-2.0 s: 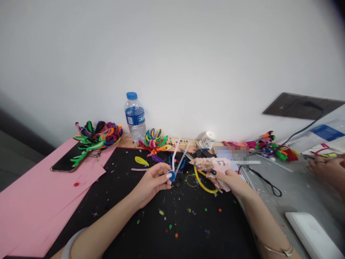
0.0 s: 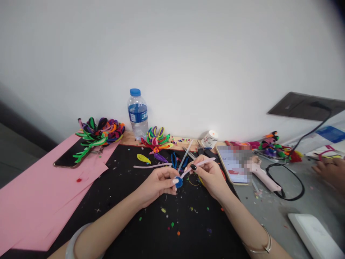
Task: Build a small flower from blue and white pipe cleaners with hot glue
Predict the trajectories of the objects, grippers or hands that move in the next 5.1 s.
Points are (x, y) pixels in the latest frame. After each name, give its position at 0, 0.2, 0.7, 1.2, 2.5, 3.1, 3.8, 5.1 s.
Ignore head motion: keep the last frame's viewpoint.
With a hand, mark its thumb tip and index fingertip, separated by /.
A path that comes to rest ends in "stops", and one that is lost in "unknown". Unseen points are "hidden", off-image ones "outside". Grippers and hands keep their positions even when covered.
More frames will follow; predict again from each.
left hand: (178, 180)/(179, 178) (177, 180)/(178, 178) (176, 177)/(177, 173) (175, 176)/(177, 171) (173, 179)/(176, 171) (176, 178)/(178, 174) (178, 178)/(180, 176) (176, 175)/(176, 172)
right hand: (193, 166)/(194, 167) (193, 166)/(196, 169) (193, 168)/(197, 169) (193, 166)/(196, 169) (195, 169)/(198, 170) (192, 170)/(194, 169) (190, 173)/(186, 174) (190, 174)/(183, 174)

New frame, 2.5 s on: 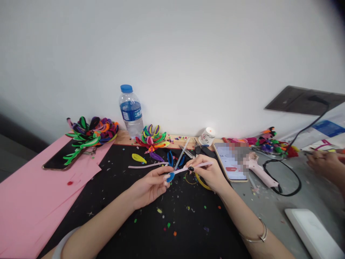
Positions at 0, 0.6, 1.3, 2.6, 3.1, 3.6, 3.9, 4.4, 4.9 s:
left hand: (168, 179)/(171, 170) (171, 178)/(173, 173) (174, 178)/(175, 176) (172, 174)/(172, 171) (172, 175)/(171, 172) (171, 175)/(172, 171) (170, 173)/(170, 170) (168, 171)/(168, 167) (168, 170)/(168, 167)
right hand: (191, 168)/(194, 169) (188, 169)/(190, 168) (186, 172)/(182, 173) (186, 174)/(178, 174) (185, 173)/(179, 174) (185, 174)/(178, 174) (186, 171)/(181, 169) (185, 173)/(178, 173) (183, 175)/(176, 176)

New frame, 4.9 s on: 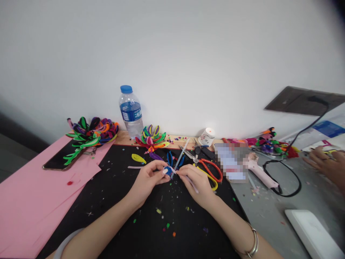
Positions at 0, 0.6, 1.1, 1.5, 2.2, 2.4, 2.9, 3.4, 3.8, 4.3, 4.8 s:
blue pipe cleaner coil with white tail: (169, 170) (169, 172) (170, 172) (170, 172) (170, 173) (169, 173) (169, 173) (171, 176) (175, 184) (173, 181) (174, 181)
left hand: (167, 170)/(168, 167) (168, 171)/(168, 163) (169, 173)/(169, 163) (170, 174)/(169, 164) (170, 175)/(169, 167) (170, 175)/(169, 168) (171, 175)/(170, 169) (173, 178)/(171, 173) (177, 187)/(176, 181) (176, 184)/(175, 177) (175, 184)/(175, 165)
right hand: (182, 175)/(175, 176) (181, 177)/(174, 177) (181, 177)/(174, 177) (181, 177)/(174, 177) (181, 176)/(175, 177) (181, 176)/(174, 177) (182, 174)/(176, 174) (183, 171)/(182, 170) (185, 170)/(186, 173) (184, 167)/(185, 170) (188, 163)/(186, 163)

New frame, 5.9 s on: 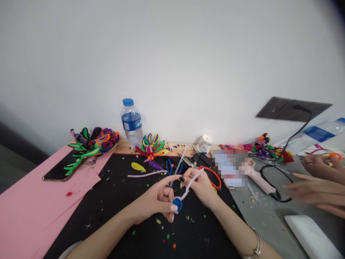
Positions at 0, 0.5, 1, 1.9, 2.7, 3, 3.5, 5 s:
blue pipe cleaner coil with white tail: (177, 204) (171, 190) (171, 191) (170, 188) (168, 185) stops
left hand: (177, 207)/(178, 174) (171, 193)/(169, 163) (171, 195)/(169, 163) (170, 191)/(167, 161) (169, 188)/(165, 160) stops
right hand: (181, 177)/(185, 182) (183, 176)/(186, 181) (187, 169)/(191, 180) (180, 185)/(180, 193) (198, 167)/(201, 180) (185, 173)/(181, 180) (198, 172)/(199, 184) (200, 167)/(204, 178)

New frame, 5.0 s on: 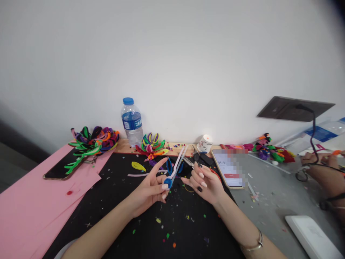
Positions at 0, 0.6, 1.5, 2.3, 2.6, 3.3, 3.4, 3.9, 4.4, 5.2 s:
right hand: (200, 166)/(204, 177) (189, 181)/(187, 192) (186, 183)/(187, 196) (188, 172)/(186, 176) (184, 179)/(183, 174) (189, 170)/(186, 167) (187, 173)/(187, 167) (199, 161)/(193, 162) (187, 174)/(188, 162) (189, 170)/(188, 167)

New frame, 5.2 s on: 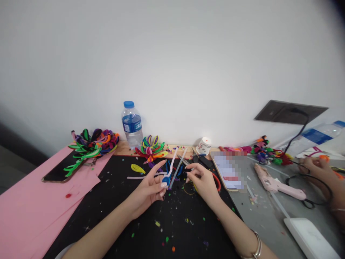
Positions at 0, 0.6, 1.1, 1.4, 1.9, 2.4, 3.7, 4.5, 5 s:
blue pipe cleaner coil with white tail: (167, 181) (171, 188) (170, 185) (169, 183) (166, 180) stops
left hand: (167, 183)/(165, 161) (172, 191)/(172, 181) (171, 188)/(171, 181) (169, 185)/(170, 179) (167, 182)/(168, 175) stops
right hand: (188, 172)/(187, 170) (190, 174)/(185, 170) (196, 168)/(191, 164) (194, 167)/(189, 165) (199, 165)/(189, 171) (192, 172)/(195, 179) (199, 165)/(191, 162) (193, 173)/(192, 167) (197, 165)/(190, 167)

